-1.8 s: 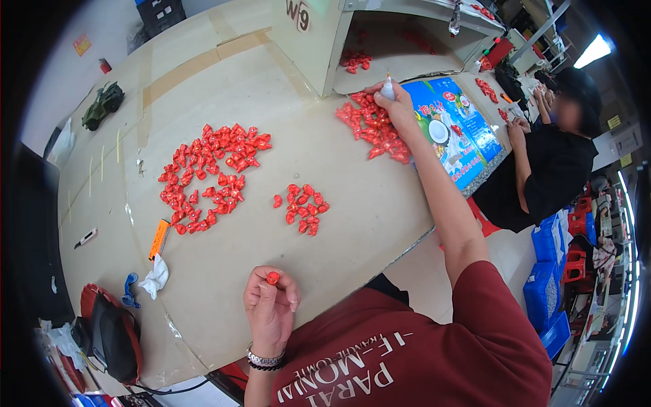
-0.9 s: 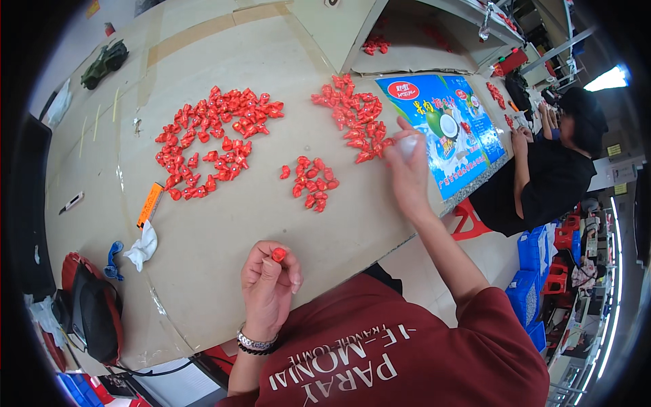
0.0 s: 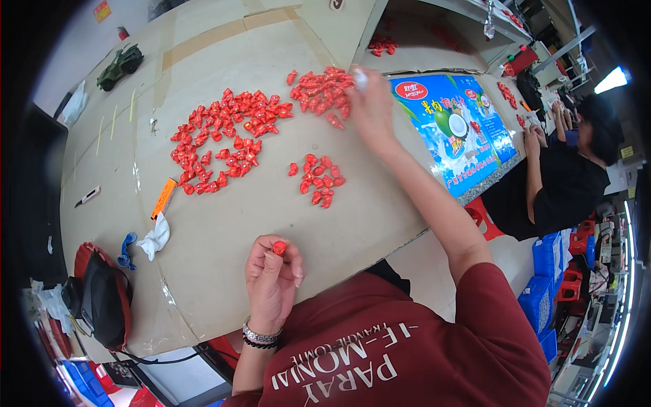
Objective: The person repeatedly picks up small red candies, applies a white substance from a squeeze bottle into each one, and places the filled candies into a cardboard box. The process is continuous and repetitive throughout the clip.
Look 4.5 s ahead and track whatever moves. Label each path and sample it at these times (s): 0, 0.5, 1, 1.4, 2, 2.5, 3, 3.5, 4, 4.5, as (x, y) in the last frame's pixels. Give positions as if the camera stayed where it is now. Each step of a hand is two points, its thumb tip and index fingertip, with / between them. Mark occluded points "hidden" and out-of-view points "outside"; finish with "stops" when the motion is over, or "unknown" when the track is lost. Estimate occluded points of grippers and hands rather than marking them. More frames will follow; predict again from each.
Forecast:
white squeeze bottle with orange needle tip: (360, 79) (385, 88) (340, 201) (343, 214) (329, 225) (333, 227) (334, 229) (333, 232) (358, 198) (371, 180)
red cone-shaped piece: (279, 247) (275, 229) (273, 233) (279, 236) (281, 237) (277, 239) (274, 241) (274, 245) (266, 243) (270, 251)
left hand: (270, 252)/(284, 246) (267, 234)/(280, 225) (258, 236)/(283, 227) (273, 241)/(279, 228) (275, 241)/(282, 230) (279, 244)/(272, 231) (279, 246)/(267, 234) (281, 250)/(265, 237) (267, 249)/(262, 236) (264, 260)/(268, 243)
right hand: (351, 92)/(361, 74) (365, 100)/(370, 85) (340, 212)/(339, 185) (347, 226)/(348, 203) (328, 236)/(328, 221) (334, 239)/(336, 221) (335, 240)/(338, 223) (337, 244)/(339, 223) (354, 212)/(358, 177) (349, 192)/(349, 184)

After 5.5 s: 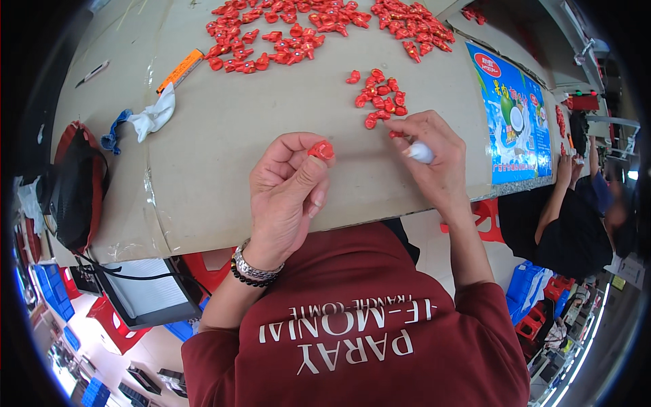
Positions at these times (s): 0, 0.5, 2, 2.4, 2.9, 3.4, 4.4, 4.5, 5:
white squeeze bottle with orange needle tip: (420, 153) (427, 142) (435, 141) (435, 154) (426, 167) (417, 181) (415, 147) (411, 154) (403, 172)
red cone-shaped piece: (321, 151) (324, 144) (355, 154) (351, 157) (361, 165) (363, 173) (363, 145) (358, 148) (360, 155)
small rounded red piece: (397, 134) (329, 237) hidden hidden hidden hidden hidden hidden hidden
small rounded red piece: hidden hidden (391, 139) (388, 149) (379, 164) (372, 172) (373, 143) (368, 146) (368, 156)
left hand: (317, 154)/(323, 144) (318, 145)/(324, 135) (348, 158)/(351, 149) (346, 161)/(349, 154) (355, 165)/(356, 162) (356, 175)/(357, 174) (352, 146)/(351, 148) (346, 145)/(346, 157) (352, 154)/(350, 168)
right hand: (400, 140)/(398, 129) (393, 139)/(393, 131) (396, 145)/(395, 138) (394, 155)/(395, 143) (393, 162)/(391, 155) (376, 171)/(383, 165) (373, 147)/(379, 134) (367, 154)/(374, 141) (363, 166)/(374, 158)

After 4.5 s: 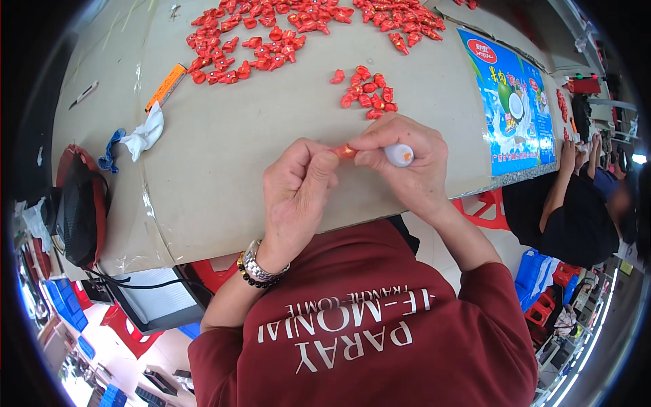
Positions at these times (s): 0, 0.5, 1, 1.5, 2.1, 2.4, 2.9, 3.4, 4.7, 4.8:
white squeeze bottle with orange needle tip: (399, 154) (392, 173) (457, 137) (511, 121) (432, 104) (398, 124) (379, 136) (372, 139) (378, 139) (378, 139)
red cone-shaped piece: (342, 153) (344, 160) (402, 128) (481, 109) stops
small rounded red piece: (351, 152) (350, 161) (414, 126) (487, 111) stops
red cone-shaped piece: hidden hidden hidden (278, 61) (297, 84) (299, 132) (295, 143) (298, 147) (290, 145) (290, 146)
left hand: (330, 151)/(333, 160) (337, 159)/(337, 172) (357, 154)/(342, 137) (288, 69)/(270, 57) (298, 88)/(301, 81) (283, 127)/(312, 124) (273, 135)/(302, 145) (275, 136)/(302, 150) (286, 146)/(286, 136) (286, 146)/(284, 137)
right hand: (354, 157)/(359, 144) (350, 168)/(360, 160) (420, 128)/(422, 125) (496, 114)/(497, 109) (425, 116)/(428, 91) (398, 136)/(409, 109) (383, 144)/(388, 124) (380, 147)/(378, 128) (386, 145)/(387, 130) (386, 146)/(386, 130)

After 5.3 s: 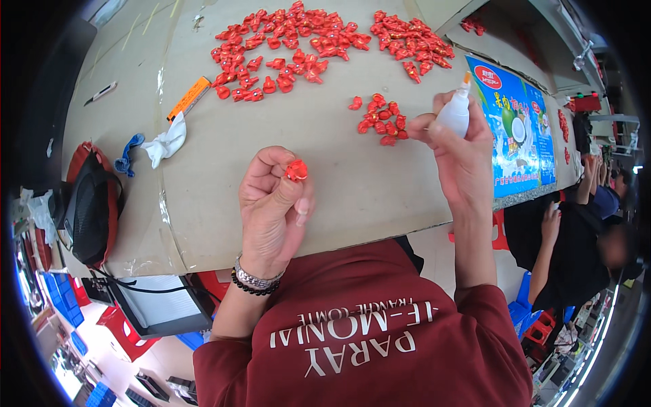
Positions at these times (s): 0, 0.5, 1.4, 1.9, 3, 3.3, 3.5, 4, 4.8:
white squeeze bottle with orange needle tip: (455, 115) (359, 96) (384, 135) (375, 148) (391, 175) (385, 150) (381, 158) (373, 180) (394, 168)
red cone-shaped piece: (296, 170) (285, 185) (315, 169) (320, 172) (336, 184) (330, 170) (316, 160) (324, 173) (342, 159)
small rounded red piece: (355, 103) (349, 120) (336, 159) (331, 161) (343, 172) (338, 158) (330, 153) (333, 170) (350, 157)
left hand: (292, 176)/(293, 163) (274, 192)/(283, 174) (310, 175)/(310, 158) (316, 180)/(314, 166) (333, 187)/(330, 173) (322, 176)/(323, 163) (300, 163)/(313, 166) (307, 167)/(314, 185) (326, 159)/(334, 166)
right hand: (430, 123)/(437, 93) (360, 102)/(359, 92) (335, 149)/(340, 141) (328, 156)/(336, 147) (338, 186)/(356, 165) (336, 164)/(345, 149) (335, 166)/(336, 143) (332, 181)/(338, 167) (355, 163)/(360, 153)

